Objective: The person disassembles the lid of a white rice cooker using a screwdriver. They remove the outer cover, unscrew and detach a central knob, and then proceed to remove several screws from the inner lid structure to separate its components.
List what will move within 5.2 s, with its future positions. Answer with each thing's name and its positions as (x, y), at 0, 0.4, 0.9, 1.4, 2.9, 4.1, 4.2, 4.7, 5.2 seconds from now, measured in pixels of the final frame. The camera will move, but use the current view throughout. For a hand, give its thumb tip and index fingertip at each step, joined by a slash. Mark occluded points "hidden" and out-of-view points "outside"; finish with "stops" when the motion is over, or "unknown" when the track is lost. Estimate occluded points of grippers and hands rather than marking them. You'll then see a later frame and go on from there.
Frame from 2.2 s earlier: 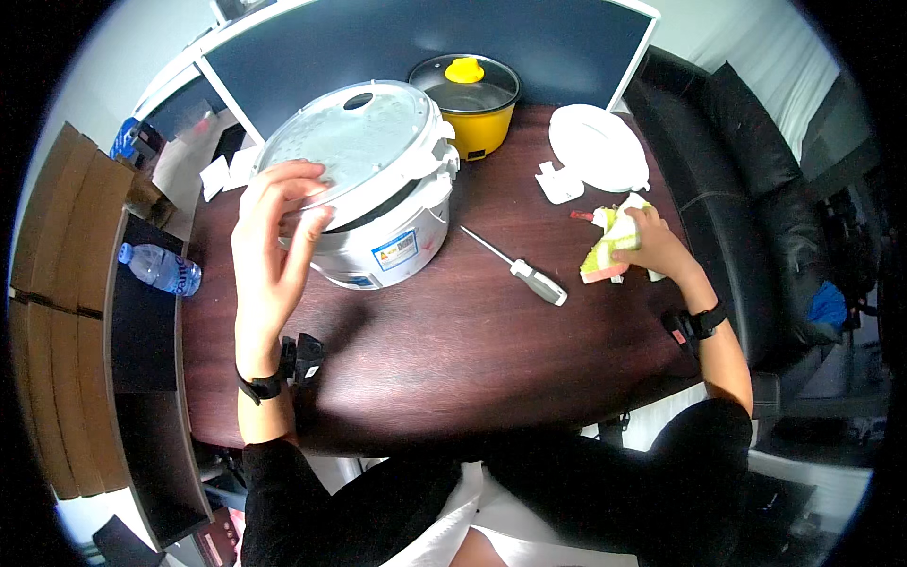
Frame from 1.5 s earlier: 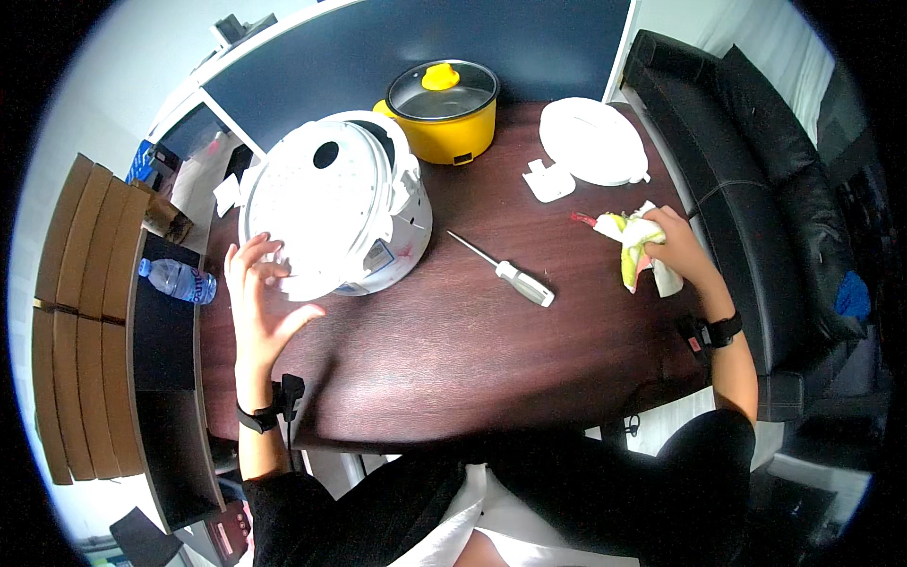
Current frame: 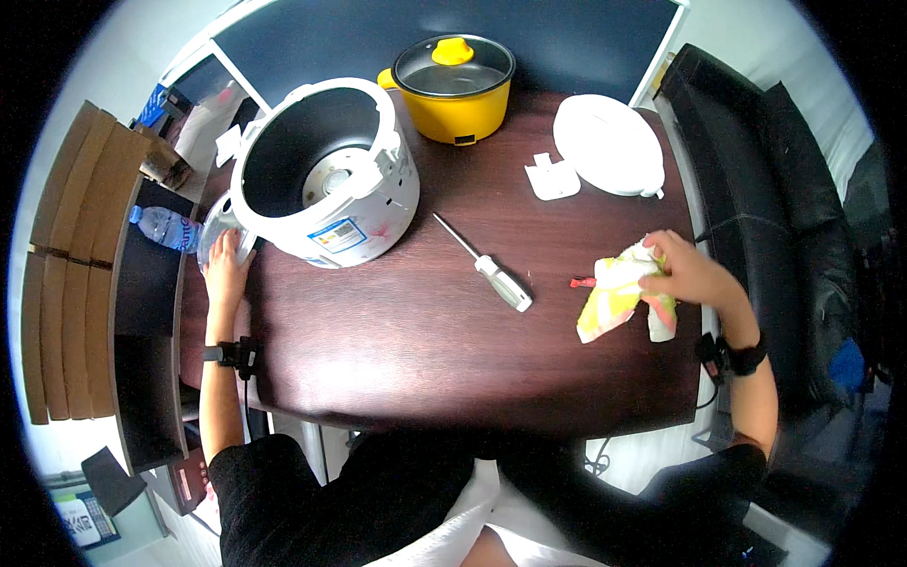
white plastic outer lid: (608, 145) (603, 144) (621, 144) (429, 104) (424, 333) (382, 237) (388, 232) (398, 236) (393, 243)
gray-handled screwdriver: (486, 265) (486, 265) (486, 265) (486, 265) (486, 265) (540, 276) (532, 272) (459, 282) (457, 295)
cream perforated valve cap: hidden hidden hidden hidden (373, 353) (339, 254) (346, 254) (352, 271) (348, 277)
left hand: (248, 256)/(232, 232) (255, 266)/(247, 243) (230, 318)/(229, 306) (174, 344)/(222, 267) (370, 299)/(378, 283) (324, 195)/(335, 196) (325, 195)/(337, 192) (351, 213)/(348, 192) (342, 224)/(360, 172)
right hand: (648, 279)/(651, 250) (625, 147)/(634, 129) (642, 132)/(653, 126) (522, 79)/(530, 38) (544, 306)/(555, 283) (551, 291)/(551, 292) (543, 282)/(542, 290) (483, 281)/(476, 307) (493, 291)/(470, 323)

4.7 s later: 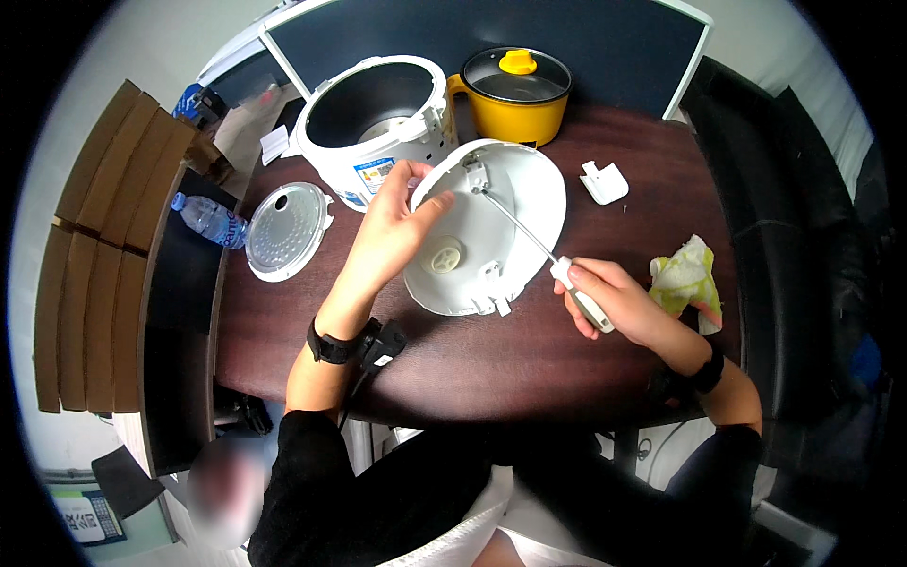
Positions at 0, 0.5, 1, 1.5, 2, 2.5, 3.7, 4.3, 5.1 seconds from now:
white plastic outer lid: (486, 227) (485, 229) (485, 228) (463, 225) (460, 238) (451, 228) (425, 225) (428, 229) (426, 233)
gray-handled screwdriver: (557, 265) (564, 281) (565, 278) (616, 238) (575, 193) (558, 185) (518, 256) (525, 267) (518, 279)
cream perforated valve cap: (445, 257) (446, 260) (443, 259) (420, 251) (417, 259) (403, 248) (383, 253) (385, 258) (382, 263)
left hand: (449, 198)/(442, 179) (443, 207)/(463, 159) (442, 206)/(460, 161) (424, 197)/(435, 159) (413, 279)/(412, 200) (397, 267)/(400, 226) (369, 277)/(377, 235) (369, 280)/(379, 246) (363, 283)/(371, 242)
right hand: (571, 268)/(562, 294) (579, 278)/(558, 309) (580, 277)/(559, 306) (594, 255)/(603, 247) (539, 197)/(550, 190) (536, 197)/(547, 177) (506, 278)/(508, 251) (514, 289)/(515, 260) (507, 295)/(500, 282)

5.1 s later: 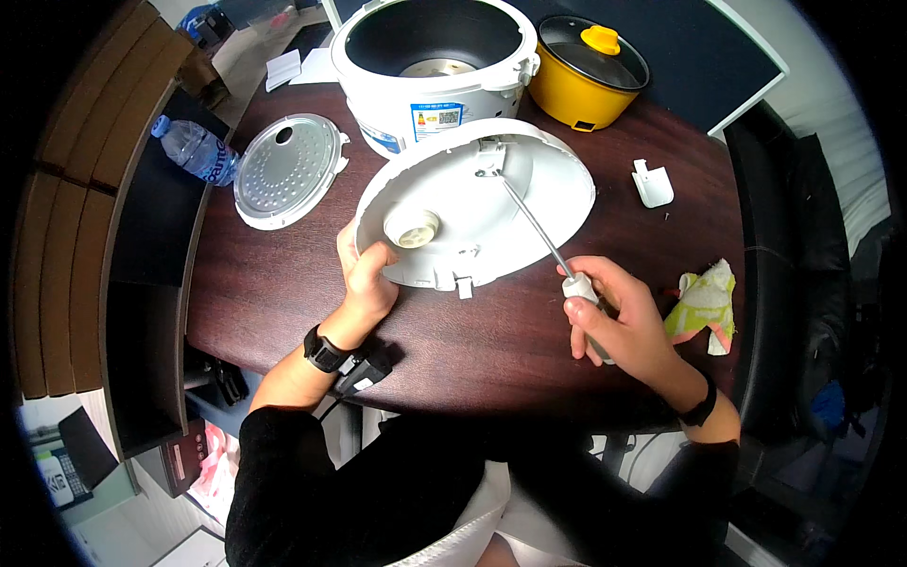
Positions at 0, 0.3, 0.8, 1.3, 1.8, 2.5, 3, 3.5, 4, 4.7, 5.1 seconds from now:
white plastic outer lid: (475, 203) (478, 207) (476, 202) (482, 204) (484, 205) (478, 206) (480, 226) (483, 233) stops
gray-handled screwdriver: (570, 275) (574, 279) (572, 273) (575, 274) (574, 265) (606, 261) (622, 268) (593, 264) (602, 269) hidden hidden
cream perforated valve cap: (414, 230) (417, 233) (423, 228) (425, 224) (431, 225) (432, 215) (436, 220) stops
left hand: (389, 251)/(402, 201) (392, 255)/(407, 209) (418, 245)/(412, 196) (423, 229)/(403, 185) (429, 230)/(408, 185) (428, 212)/(420, 188) (433, 213)/(421, 196) (445, 228)/(435, 201) (440, 222)/(432, 203) (435, 217)/(425, 202) (433, 214)/(426, 203)
right hand: (574, 299)/(559, 279) (580, 298)/(567, 304) (574, 290)/(568, 297) (577, 292)/(572, 292) (574, 282)/(569, 283) (601, 281)/(617, 264) (622, 286)/(635, 269) (590, 266)/(600, 256) (604, 271)/(609, 263) (441, 248)/(442, 208) (449, 246)/(447, 203)

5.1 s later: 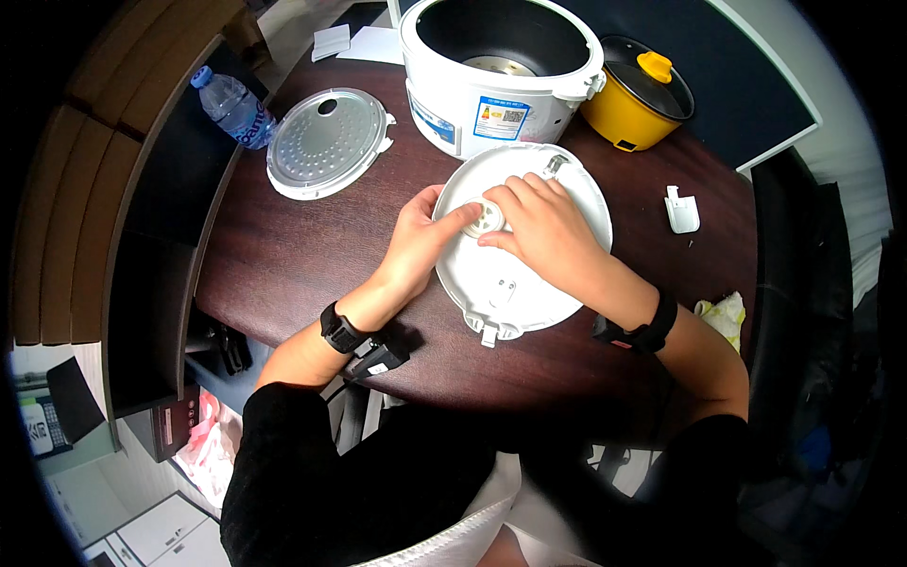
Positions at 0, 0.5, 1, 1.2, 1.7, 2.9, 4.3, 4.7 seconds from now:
left hand: (479, 208)/(470, 195) (478, 205)/(469, 191) (472, 203)/(477, 194) (469, 201)/(475, 193) (465, 198)/(474, 191) (468, 226)/(479, 191) (473, 222)/(478, 197) (440, 181)/(478, 195)
right hand: (489, 242)/(493, 199) (495, 223)/(512, 223) (495, 215)/(505, 236) (494, 212)/(501, 238) (496, 207)/(513, 207) (486, 241)/(502, 200) stops

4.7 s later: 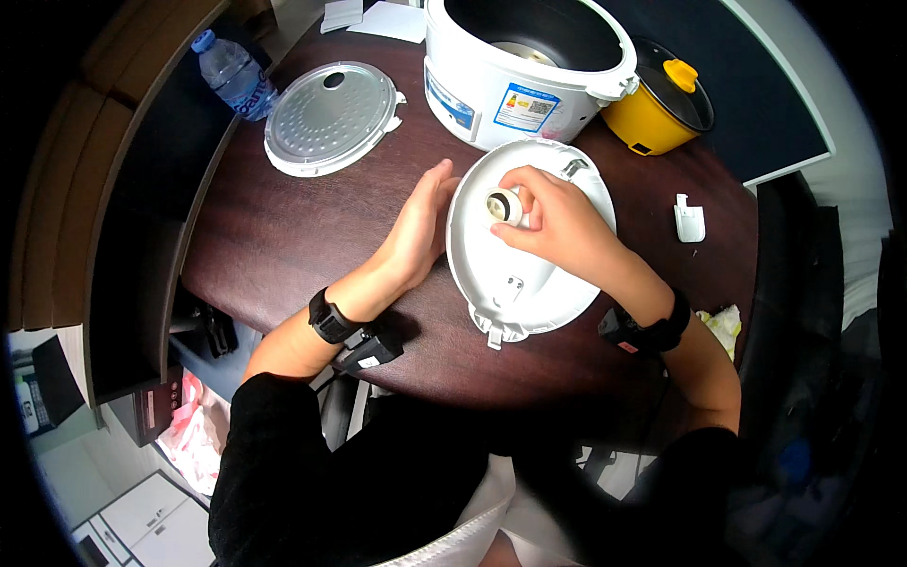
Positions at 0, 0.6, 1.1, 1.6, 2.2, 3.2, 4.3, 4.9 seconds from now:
cream perforated valve cap: (505, 207) (568, 210) (634, 256) (582, 249) (604, 293) (619, 219) hidden (655, 235)
white steam valve knob: hidden (490, 210) (441, 186) (494, 241) (584, 291) (694, 242) (670, 245) (662, 245)
left hand: (453, 168)/(490, 186) (476, 214)/(485, 180) (450, 206)/(455, 175) (485, 276)/(496, 211) (580, 330)/(605, 249) (614, 244)/(625, 203) (662, 235)/(659, 224) (664, 237)/(658, 232)
right hand: (500, 232)/(508, 193) (556, 239)/(569, 190) (626, 280)/(643, 240) (581, 290)/(595, 230) (597, 324)/(609, 268) (691, 254)/(695, 243) (667, 253)/(673, 237) (669, 251)/(659, 263)

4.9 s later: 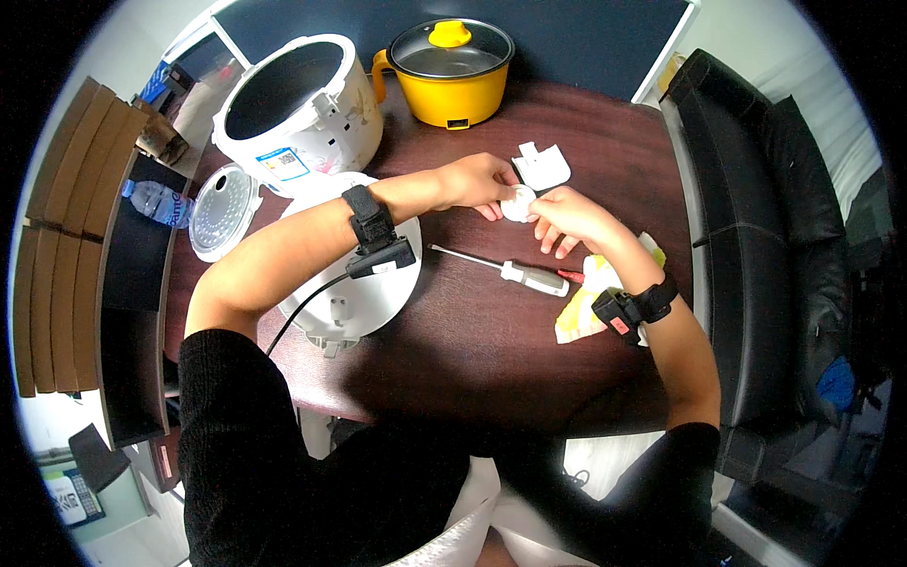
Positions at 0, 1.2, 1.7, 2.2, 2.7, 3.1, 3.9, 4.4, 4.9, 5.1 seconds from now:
cream perforated valve cap: (510, 198) (524, 203) (526, 203) (524, 203) (515, 204) (510, 204) (537, 180) (547, 182) stops
white steam valve knob: (520, 204) (523, 211) hidden hidden hidden hidden (526, 180) stops
left hand: (517, 195)/(518, 193) (521, 216)/(518, 199) (522, 219)/(515, 200) (519, 219)/(515, 200) (512, 216)/(516, 193) (501, 218)/(505, 199) (525, 196)/(543, 167) (535, 191)/(550, 159) (525, 198)/(548, 167) (519, 205)/(545, 168)
right hand: (526, 207)/(530, 224) (530, 195)/(536, 208) (527, 194)/(528, 204) (535, 201)/(534, 211) (521, 215)/(523, 201) (516, 217)/(522, 203) (527, 213)/(547, 186) (536, 211)/(558, 173) stops

